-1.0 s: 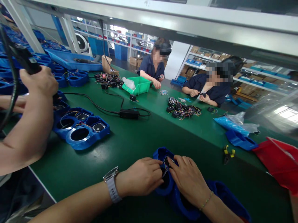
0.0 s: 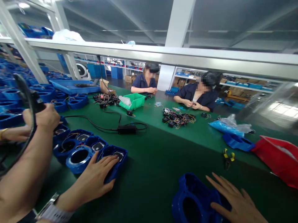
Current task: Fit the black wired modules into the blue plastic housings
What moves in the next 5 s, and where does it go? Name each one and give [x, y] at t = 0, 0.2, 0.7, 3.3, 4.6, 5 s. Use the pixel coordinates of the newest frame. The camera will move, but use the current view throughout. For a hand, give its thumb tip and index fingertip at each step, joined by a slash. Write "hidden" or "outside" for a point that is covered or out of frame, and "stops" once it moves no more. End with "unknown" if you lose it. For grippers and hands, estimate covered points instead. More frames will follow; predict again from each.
blue plastic housing: [191, 199] [191, 199] [174, 190] hidden hidden [171, 186]
blue plastic housing: [223, 208] [216, 207] [194, 200] hidden hidden hidden
left hand: [113, 177]/[121, 159] [108, 177]/[117, 159] [119, 183]/[128, 161] unknown
right hand: [210, 200]/[206, 176] [202, 197]/[199, 176] [178, 187]/[179, 169] unknown

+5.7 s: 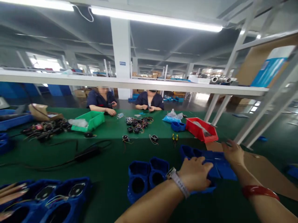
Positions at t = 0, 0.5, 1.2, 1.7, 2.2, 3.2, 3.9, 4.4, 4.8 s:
blue plastic housing: [138, 181] [138, 181] [138, 181] [138, 182] [140, 183] [89, 194] [69, 197] stops
blue plastic housing: [201, 185] [164, 165] stops
blue plastic housing: [226, 166] [217, 163] [197, 156] stops
black wired module: [154, 139] [151, 139] [140, 152] [142, 169] [143, 172] [95, 184] [78, 181] stops
black wired module: [126, 139] [126, 139] [126, 139] [126, 139] [126, 139] [124, 139] [132, 154] [135, 158] [161, 151]
left hand: [211, 182]/[211, 165] [122, 186]/[124, 166] [130, 152]/[133, 160] [130, 184]/[136, 182] [137, 187]/[139, 178] [92, 210]/[94, 184] [125, 167]/[122, 162] [136, 162]/[132, 158] [149, 159]/[149, 160]
right hand: [220, 142]/[220, 140] [147, 138]/[149, 136] [143, 156]/[140, 150] [144, 172]/[137, 166] [144, 175]/[140, 173] [121, 141]/[122, 136] [128, 153]/[130, 149] [136, 161]/[135, 157] [159, 155]/[157, 148]

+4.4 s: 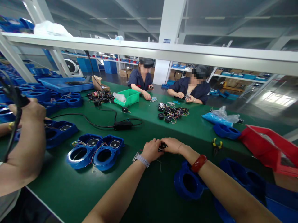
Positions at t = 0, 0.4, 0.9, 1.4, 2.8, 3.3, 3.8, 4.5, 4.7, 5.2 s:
blue plastic housing: [84, 151] [84, 151] [84, 151] [84, 151] [76, 148] [66, 136] [76, 138] stops
blue plastic housing: [190, 181] [190, 181] [193, 181] [189, 182] [118, 158] [105, 155] [106, 152] stops
blue plastic housing: [233, 208] [233, 208] [233, 208] [233, 208] [233, 208] [233, 208] [233, 208] [233, 208] [158, 161] [157, 163]
black wired module: [93, 142] [93, 142] [93, 142] [93, 142] [83, 141] [84, 136] [85, 131] stops
black wired module: [162, 147] [199, 155] [204, 177] hidden hidden hidden [114, 147] stops
black wired module: hidden hidden hidden hidden [163, 139] [163, 139] [171, 140] [170, 146] [164, 156] [163, 157]
left hand: [163, 152]/[160, 146] [183, 159]/[181, 159] [190, 190]/[190, 192] outside/[210, 182] [82, 153]/[82, 147] [73, 141]/[82, 136] unknown
right hand: [162, 151]/[162, 146] [196, 159]/[195, 150] [203, 178]/[201, 169] [201, 188]/[197, 178] [118, 173]/[111, 152] [107, 163]/[98, 153] [169, 139]/[163, 132] [167, 153]/[167, 143] [163, 164]/[161, 155] [164, 163]/[161, 156]

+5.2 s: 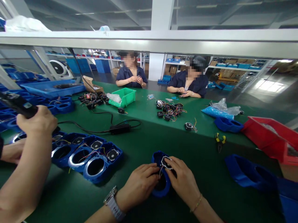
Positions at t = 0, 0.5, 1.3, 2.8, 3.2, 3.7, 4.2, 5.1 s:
blue plastic housing: [161, 173] [162, 176] [143, 165] [136, 159] stops
blue plastic housing: [250, 173] [250, 173] [236, 174] [161, 179] [161, 179] [159, 177] [162, 178] [166, 183]
black wired module: [167, 164] [166, 167] [149, 156] [142, 151] stops
black wired module: [189, 126] [189, 126] [189, 126] [179, 144] [168, 160] [168, 164] [166, 161] [173, 171]
left hand: [157, 180]/[160, 180] [158, 185]/[161, 185] [150, 183]/[152, 159] [178, 152]/[173, 153] [158, 171]/[154, 178] [157, 177]/[154, 178] [163, 179]/[161, 177] [169, 182]/[164, 183]
right hand: [168, 168]/[164, 160] [171, 168]/[165, 163] [220, 173]/[225, 170] [177, 152]/[175, 144] [166, 165]/[163, 157] [166, 167]/[161, 160] [167, 167]/[163, 160] [172, 171]/[167, 166]

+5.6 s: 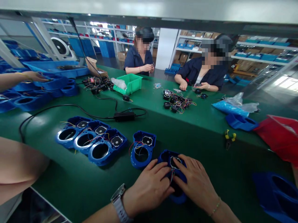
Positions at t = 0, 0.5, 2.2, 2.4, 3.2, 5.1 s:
blue plastic housing: [143, 149] [138, 155] hidden hidden hidden hidden
blue plastic housing: [172, 177] [160, 165] hidden hidden hidden hidden
blue plastic housing: [276, 197] [276, 197] [276, 197] [293, 204] [270, 190] [270, 190]
black wired module: [147, 141] [144, 146] hidden hidden hidden hidden
left hand: [173, 188]/[169, 183] [144, 174]/[151, 163] unknown
right hand: [174, 173]/[174, 159] [155, 171]/[149, 154] [199, 168]/[202, 152] [264, 195]/[280, 188] unknown

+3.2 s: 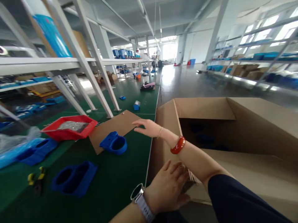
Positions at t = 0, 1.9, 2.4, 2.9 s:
bunch of blue plastic housings: hidden [218, 162] [221, 141] [200, 96]
blue plastic housing: hidden [197, 170] [205, 145] [183, 110]
left hand: [192, 199]/[189, 174] [192, 165]/[189, 164] [202, 140]/[199, 139] [176, 104]/[179, 105]
right hand: [135, 129]/[134, 125] [213, 173]/[209, 165] [224, 144]/[225, 145] [200, 102]/[201, 98]

